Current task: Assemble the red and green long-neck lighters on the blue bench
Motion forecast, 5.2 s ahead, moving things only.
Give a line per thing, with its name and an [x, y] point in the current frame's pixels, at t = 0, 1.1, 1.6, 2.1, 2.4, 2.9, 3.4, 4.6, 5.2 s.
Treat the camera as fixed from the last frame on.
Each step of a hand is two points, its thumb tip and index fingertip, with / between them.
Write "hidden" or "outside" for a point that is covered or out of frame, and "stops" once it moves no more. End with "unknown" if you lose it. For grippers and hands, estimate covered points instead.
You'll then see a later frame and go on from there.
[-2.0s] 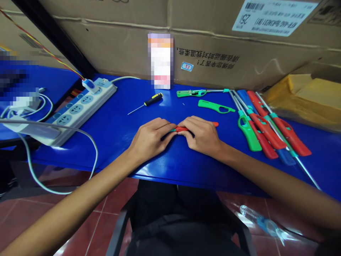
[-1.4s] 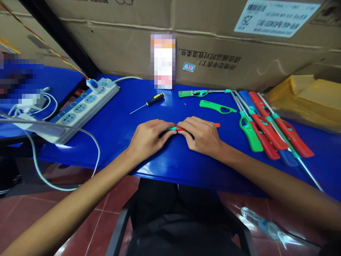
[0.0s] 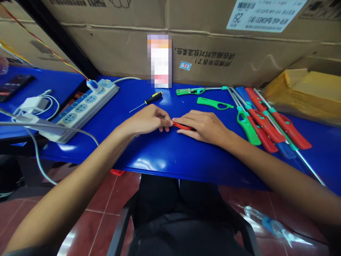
left hand: [173, 125]/[171, 130] [174, 127]/[175, 124] [175, 126]/[176, 123] [177, 126]/[178, 121] [177, 126]/[178, 122] [177, 125]/[177, 123] [177, 126]/[176, 124] [178, 126]/[177, 122] [178, 126]/[177, 126]

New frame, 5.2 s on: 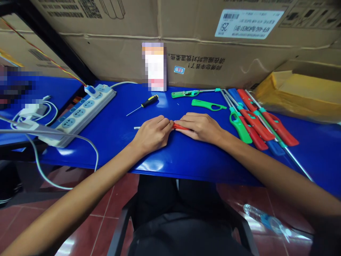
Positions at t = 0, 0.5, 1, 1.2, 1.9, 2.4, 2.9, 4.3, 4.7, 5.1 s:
left hand: [173, 126]/[172, 127] [171, 127]/[172, 122] [170, 127]/[173, 123] [170, 127]/[173, 122] [171, 127]/[173, 122] [170, 127]/[174, 120] [165, 125]/[169, 123] [167, 126]/[170, 124] [167, 125]/[170, 125] [170, 126]/[169, 127]

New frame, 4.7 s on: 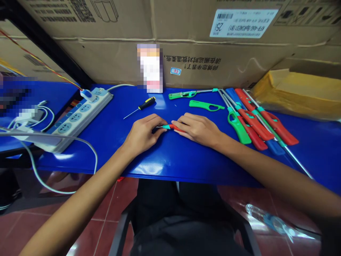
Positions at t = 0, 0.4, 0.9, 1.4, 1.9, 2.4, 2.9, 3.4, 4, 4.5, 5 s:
red long-neck lighter: [174, 127] [172, 128] [172, 129] [173, 128] [172, 126] [180, 119] [180, 119] [180, 119] [180, 121] [176, 116] [174, 115]
left hand: [165, 128]/[167, 127] [168, 129]/[166, 129] [169, 130]/[168, 130] [169, 129]/[168, 130] [169, 127]/[169, 129] [172, 120]/[176, 120] [172, 119]/[177, 120] [175, 122]/[175, 120] [175, 121]/[175, 127] [172, 119]/[172, 118] [174, 118]/[174, 117]
right hand: [176, 130]/[174, 126] [177, 129]/[172, 126] [179, 131]/[170, 128] [179, 130]/[170, 128] [178, 127]/[170, 122] [179, 122]/[178, 122] [182, 120]/[179, 120] [184, 119]/[180, 120] [184, 121]/[179, 123] [185, 119]/[182, 115] [184, 119]/[184, 115]

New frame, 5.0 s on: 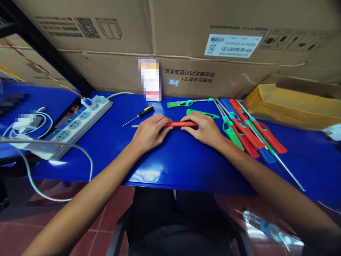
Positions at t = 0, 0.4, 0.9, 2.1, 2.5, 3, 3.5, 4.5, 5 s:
red long-neck lighter: [171, 124] [167, 122] [170, 124] [164, 124] [164, 125] [167, 128] [168, 125] [171, 125] [172, 125]
left hand: [171, 127]/[172, 125] [167, 124]/[166, 124] [165, 123]/[167, 123] [164, 124]/[163, 127] [169, 129]/[171, 122] [170, 130]/[165, 134] [165, 129]/[164, 127] stops
right hand: [181, 128]/[181, 124] [186, 125]/[186, 122] [186, 119]/[187, 119] [187, 127]/[181, 117] [187, 126]/[182, 118] [182, 129]/[178, 127] [187, 122]/[183, 120] [185, 127]/[182, 124] [184, 127]/[183, 125]

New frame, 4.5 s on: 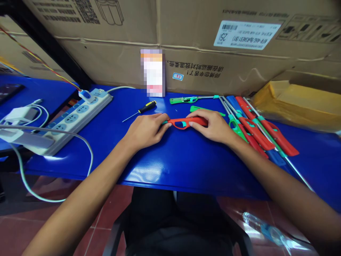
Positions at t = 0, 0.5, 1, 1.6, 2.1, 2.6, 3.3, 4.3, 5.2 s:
left hand: [169, 125]/[168, 124] [169, 125]/[167, 124] [170, 125]/[168, 123] [170, 126]/[168, 124] [170, 125]/[167, 124] [171, 126]/[170, 123] [176, 124]/[175, 121] [174, 124]/[174, 121] [171, 122]/[171, 121]
right hand: [189, 124]/[187, 121] [189, 124]/[187, 122] [189, 125]/[187, 124] [187, 128]/[186, 127] [187, 129]/[186, 126] [188, 133]/[189, 127] [185, 133]/[189, 132] [189, 142]/[186, 131] [183, 119]/[189, 130]

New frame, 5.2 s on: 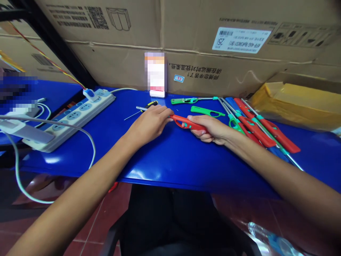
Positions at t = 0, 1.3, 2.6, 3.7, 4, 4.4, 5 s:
left hand: [172, 118]/[173, 118] [171, 119]/[170, 121] [175, 125]/[175, 122] stops
right hand: [185, 116]/[190, 127] [189, 125]/[189, 125] [190, 132]/[186, 124] [191, 129]/[185, 125] [191, 130]/[186, 127] [186, 131]/[188, 129] [186, 133]/[189, 128]

